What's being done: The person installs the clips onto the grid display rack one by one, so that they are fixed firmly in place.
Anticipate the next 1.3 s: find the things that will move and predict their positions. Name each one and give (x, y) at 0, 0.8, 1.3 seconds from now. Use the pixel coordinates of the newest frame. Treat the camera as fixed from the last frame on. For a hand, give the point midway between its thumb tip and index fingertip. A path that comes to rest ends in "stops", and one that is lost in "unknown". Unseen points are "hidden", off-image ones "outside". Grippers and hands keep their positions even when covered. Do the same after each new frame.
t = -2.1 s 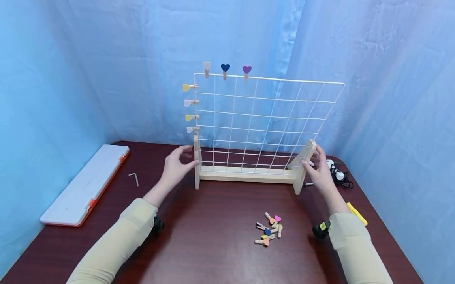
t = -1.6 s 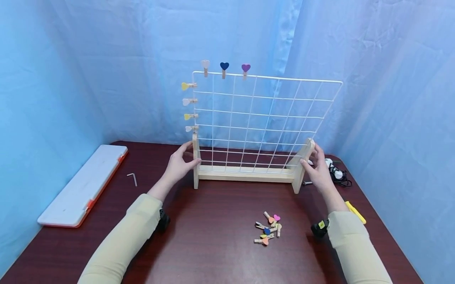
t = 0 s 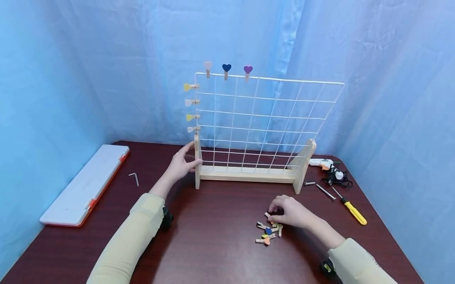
orange heart clip: (269, 217) (272, 185) (284, 109)
right hand: (272, 214) (273, 182) (286, 110)

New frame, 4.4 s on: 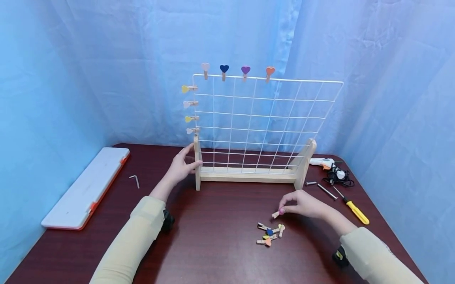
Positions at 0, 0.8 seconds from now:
hot pink heart clip: (278, 213) (295, 107)
right hand: (283, 209) (301, 106)

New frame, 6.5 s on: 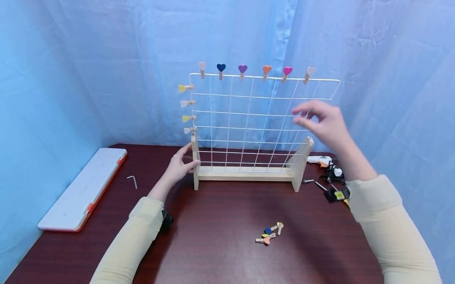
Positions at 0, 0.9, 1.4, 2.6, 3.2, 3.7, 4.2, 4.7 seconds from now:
yellow heart clip: (280, 228) (280, 227) (281, 218) (334, 79) (331, 78) stops
right hand: (296, 119) (282, 225) (284, 215) (338, 75) (333, 73) (337, 71) (288, 151) (269, 219)

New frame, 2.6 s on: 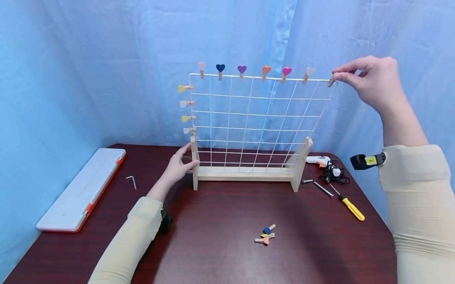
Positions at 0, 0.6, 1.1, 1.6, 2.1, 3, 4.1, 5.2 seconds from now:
navy heart clip: (269, 230) (269, 230) (269, 230) (269, 230) (269, 230) (276, 200) (344, 94) (338, 95)
right hand: (337, 75) (332, 74) (336, 71) (287, 151) (269, 219) (276, 199) (351, 95) (297, 139)

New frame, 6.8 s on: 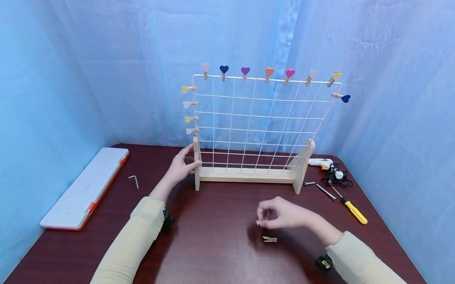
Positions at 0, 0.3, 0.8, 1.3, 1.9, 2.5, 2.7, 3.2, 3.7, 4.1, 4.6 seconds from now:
orange heart clip: (261, 222) (279, 189) (340, 124) (338, 115) (330, 114) stops
yellow heart clip: (269, 239) (269, 239) (269, 239) (269, 239) (269, 239) (269, 239) (269, 239) (269, 239) (269, 239) (268, 240) (277, 207)
right hand: (265, 222) (281, 186) (349, 122) (346, 113) (338, 112) (328, 129) (303, 162) (270, 222) (269, 237) (266, 239) (277, 203)

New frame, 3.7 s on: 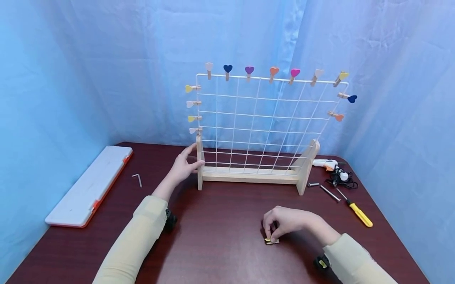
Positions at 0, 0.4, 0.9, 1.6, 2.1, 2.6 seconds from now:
yellow heart clip: (272, 241) (270, 241) (281, 208) (332, 138) (329, 130) (328, 129)
right hand: (272, 238) (269, 241) (280, 205) (339, 137) (337, 131) (334, 130)

